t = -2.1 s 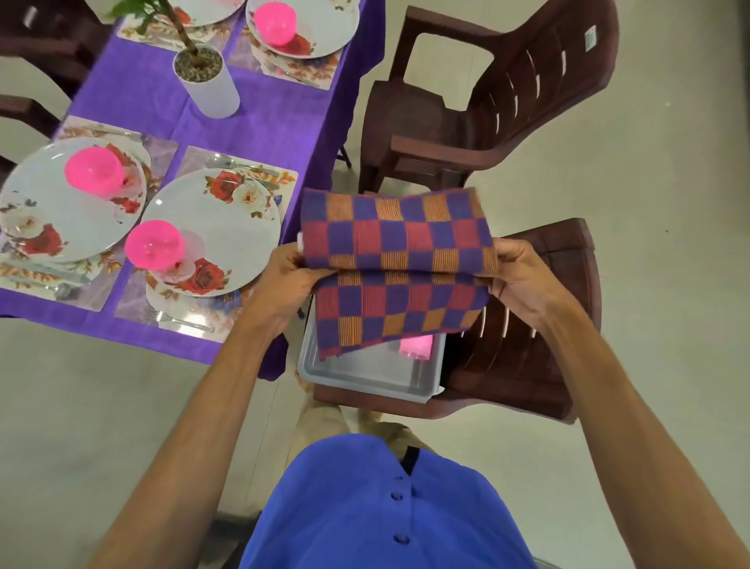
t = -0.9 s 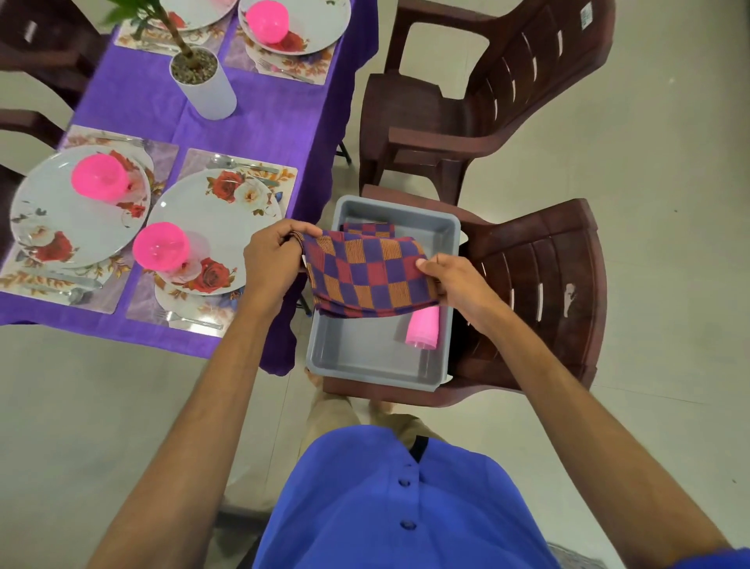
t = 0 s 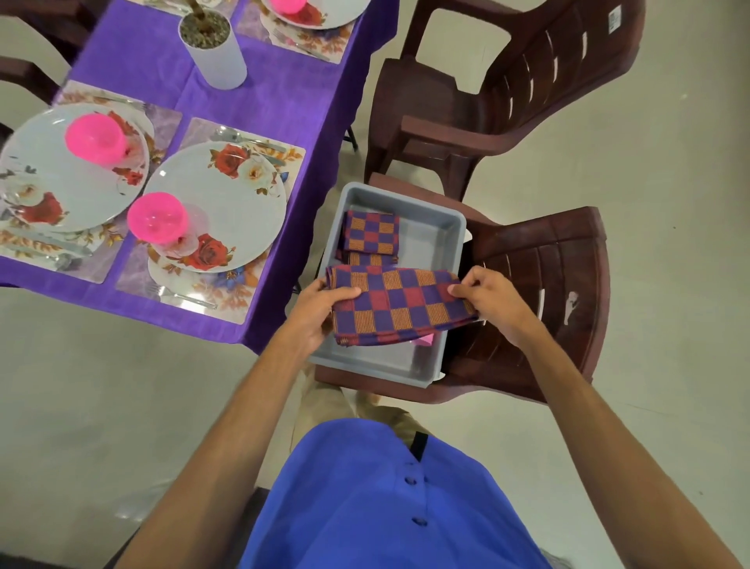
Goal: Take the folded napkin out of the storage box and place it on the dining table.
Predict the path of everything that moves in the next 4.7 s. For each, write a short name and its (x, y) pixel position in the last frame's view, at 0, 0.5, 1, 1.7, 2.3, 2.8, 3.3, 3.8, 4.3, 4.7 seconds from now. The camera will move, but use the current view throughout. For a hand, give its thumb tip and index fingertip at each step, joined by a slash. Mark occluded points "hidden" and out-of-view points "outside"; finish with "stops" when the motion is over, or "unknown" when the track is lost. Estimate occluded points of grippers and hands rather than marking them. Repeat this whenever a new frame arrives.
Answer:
checkered cloth napkin: (401, 305) (370, 277) (373, 280) (336, 274) (331, 271) (337, 270) (316, 253) (322, 247) (323, 256) (323, 264)
checkered cloth napkin: (370, 232) (370, 232) (370, 232) (370, 232) (370, 232) (370, 232) (370, 231) (384, 215) (341, 236) (321, 248)
left hand: (362, 295)/(351, 284) (365, 281)/(380, 281) (380, 273)/(383, 276) (322, 263)/(320, 241) (325, 236)/(335, 246) (326, 237)/(328, 241) (310, 240)/(313, 242) (308, 233)/(313, 236) (330, 241)/(339, 242) (320, 246)/(324, 244)
right hand: (449, 286)/(462, 292) (372, 325)/(366, 313) (362, 322)/(360, 308) (344, 243)/(340, 229) (352, 256)/(356, 260) (356, 252)/(362, 257) (368, 258)/(372, 227) (393, 225)/(390, 221) (339, 267)/(343, 247) (331, 249)/(331, 254)

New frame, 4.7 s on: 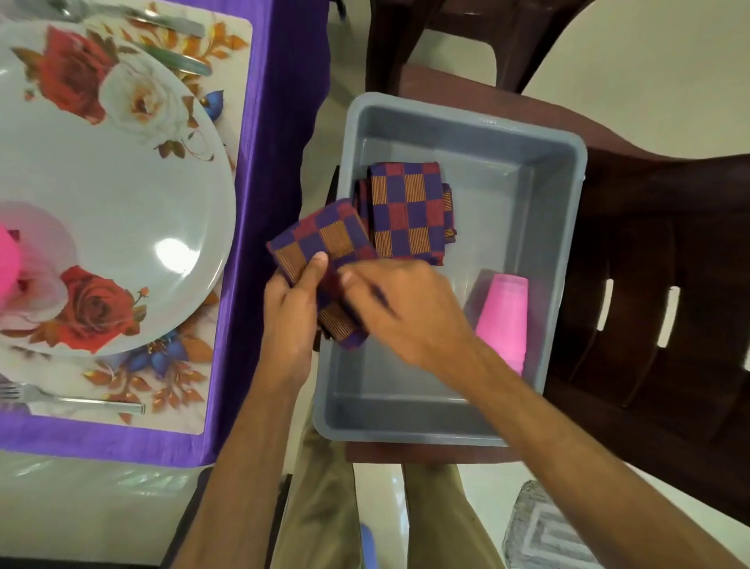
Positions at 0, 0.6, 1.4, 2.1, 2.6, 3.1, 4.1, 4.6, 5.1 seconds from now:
checkered cloth napkin: (335, 289) (340, 313) hidden hidden hidden hidden hidden hidden hidden
checkered cloth napkin: (326, 256) (316, 259) (372, 257) hidden hidden hidden hidden hidden hidden
checkered cloth napkin: (405, 211) (420, 193) (475, 187) (483, 322) outside outside outside outside outside
left hand: (324, 257)/(328, 245) (300, 245)/(302, 241) (359, 220)/(369, 219) (357, 318)/(397, 337) outside outside unknown
right hand: (349, 273)/(347, 273) (445, 207)/(443, 205) (548, 261)/(527, 218) (640, 341)/(593, 393) outside outside (38, 154)/outside outside unknown

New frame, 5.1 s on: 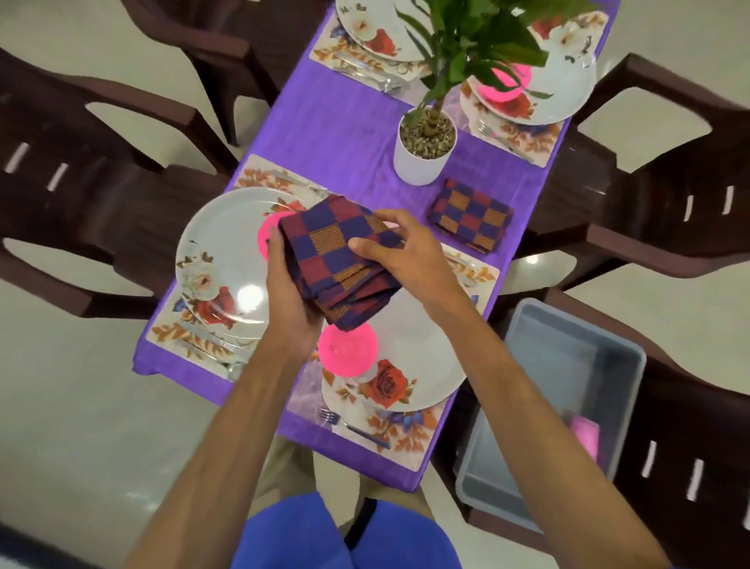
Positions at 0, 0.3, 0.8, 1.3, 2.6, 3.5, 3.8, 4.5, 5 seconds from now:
checkered cloth napkin: hidden hidden hidden (183, 159) hidden (174, 147) (169, 146) (192, 182) (353, 225)
checkered cloth napkin: hidden hidden hidden hidden (253, 154) (344, 94) (343, 98) (350, 100) (350, 100)
checkered cloth napkin: (337, 250) (313, 231) (262, 197) (333, 141) (316, 147) stops
left hand: (284, 234)/(330, 231) (245, 211)/(314, 219) (194, 176)/(246, 189) (114, 123)/(163, 139) (200, 115)/(225, 120) (118, 119)/(147, 126) (109, 117)/(140, 124) (130, 150)/(169, 157) (299, 158)/(323, 176)
right hand: (350, 242)/(369, 218) (306, 233)/(336, 187) (246, 177)/(278, 141) (343, 144)/(349, 132) (255, 120)/(271, 115) (340, 113)/(346, 111) (341, 112)/(348, 113) (360, 109)/(367, 122) (353, 203)/(353, 197)

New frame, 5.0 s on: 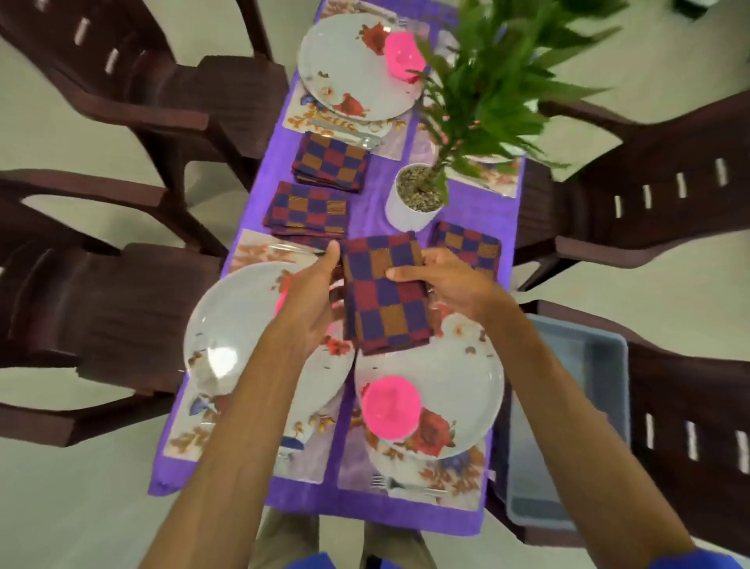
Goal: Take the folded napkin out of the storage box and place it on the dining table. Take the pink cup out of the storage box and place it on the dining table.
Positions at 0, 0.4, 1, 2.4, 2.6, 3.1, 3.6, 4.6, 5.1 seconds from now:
checkered cloth napkin: (386, 292) (524, 250) (480, 201) stops
left hand: (334, 242)/(356, 254) (402, 254)/(416, 265) (370, 258)/(385, 263) (377, 344)/(388, 348) (365, 318)/(377, 321) (377, 294)/(385, 296) (419, 355)/(421, 354) (577, 493)/(568, 487) (566, 515)/(560, 507)
right hand: (390, 274)/(383, 266) (539, 246)/(532, 245) (486, 217)/(485, 218) (478, 281)/(474, 265) (465, 263)/(469, 235) (461, 269)/(466, 239) (510, 330)/(501, 314) (636, 483)/(636, 453) (615, 482)/(579, 449)

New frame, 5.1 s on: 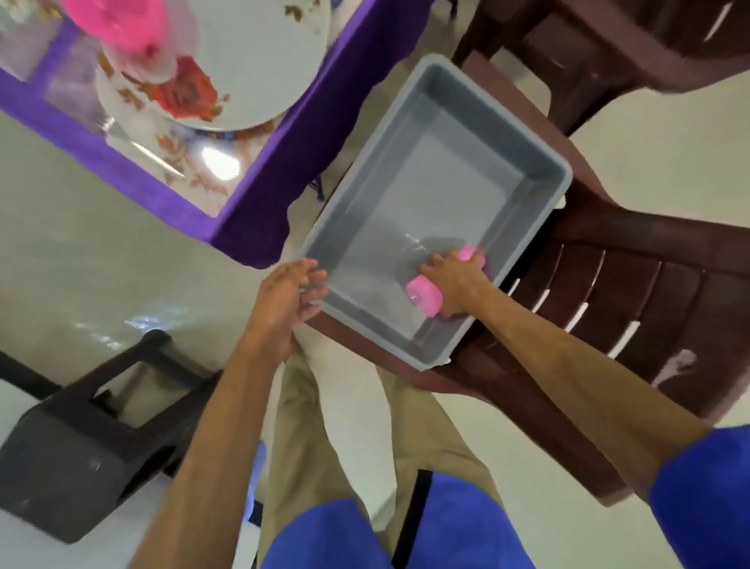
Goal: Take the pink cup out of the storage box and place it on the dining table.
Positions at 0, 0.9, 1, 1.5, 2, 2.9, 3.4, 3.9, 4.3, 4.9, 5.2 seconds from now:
pink plastic cup: (438, 285) outside outside outside outside outside outside outside outside outside outside
left hand: (307, 263)/(317, 264) outside outside outside outside outside outside outside outside outside outside
right hand: (444, 317)/(427, 272) outside outside outside outside outside unknown

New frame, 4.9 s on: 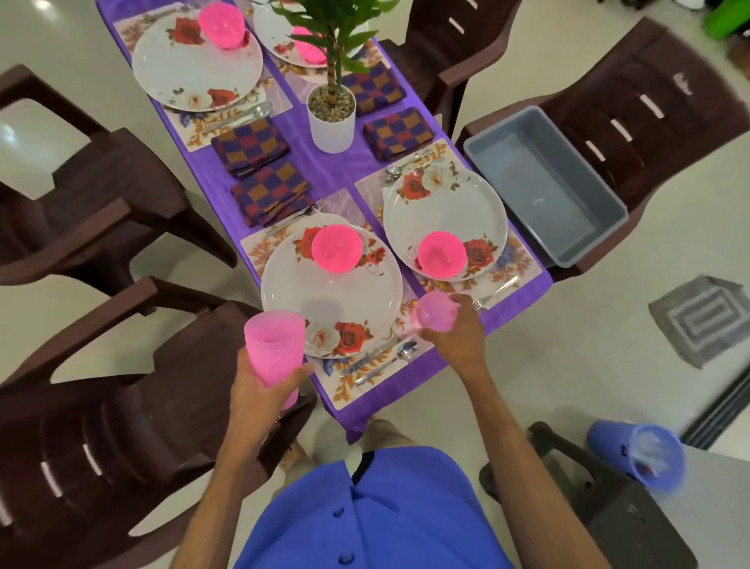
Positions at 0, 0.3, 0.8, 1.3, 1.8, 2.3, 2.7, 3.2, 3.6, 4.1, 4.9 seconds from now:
pink plastic cup: (275, 352) (288, 338) (300, 330) (257, 302) (259, 284) (243, 310) (246, 326) (275, 323) (177, 427) outside outside
pink plastic cup: hidden hidden (334, 310) (353, 189) (381, 155) (367, 169) stops
pink plastic cup: hidden hidden hidden hidden hidden hidden hidden hidden (173, 406) outside outside
left hand: (311, 369)/(263, 332) (320, 363)/(279, 326) (326, 359)/(300, 304) (283, 327)/(246, 295) (289, 309)/(250, 272) (278, 334)/(233, 302) (281, 347)/(237, 319) (303, 349)/(266, 319) (214, 445)/(172, 402) outside outside
right hand: (415, 333)/(451, 297) (398, 311)/(441, 270) (314, 345)/(327, 285) (361, 189)/(376, 155) (366, 162)/(392, 129) (354, 177)/(373, 142) (354, 177)/(370, 135) (275, 269)/(279, 247) (148, 449)/(157, 377) outside outside

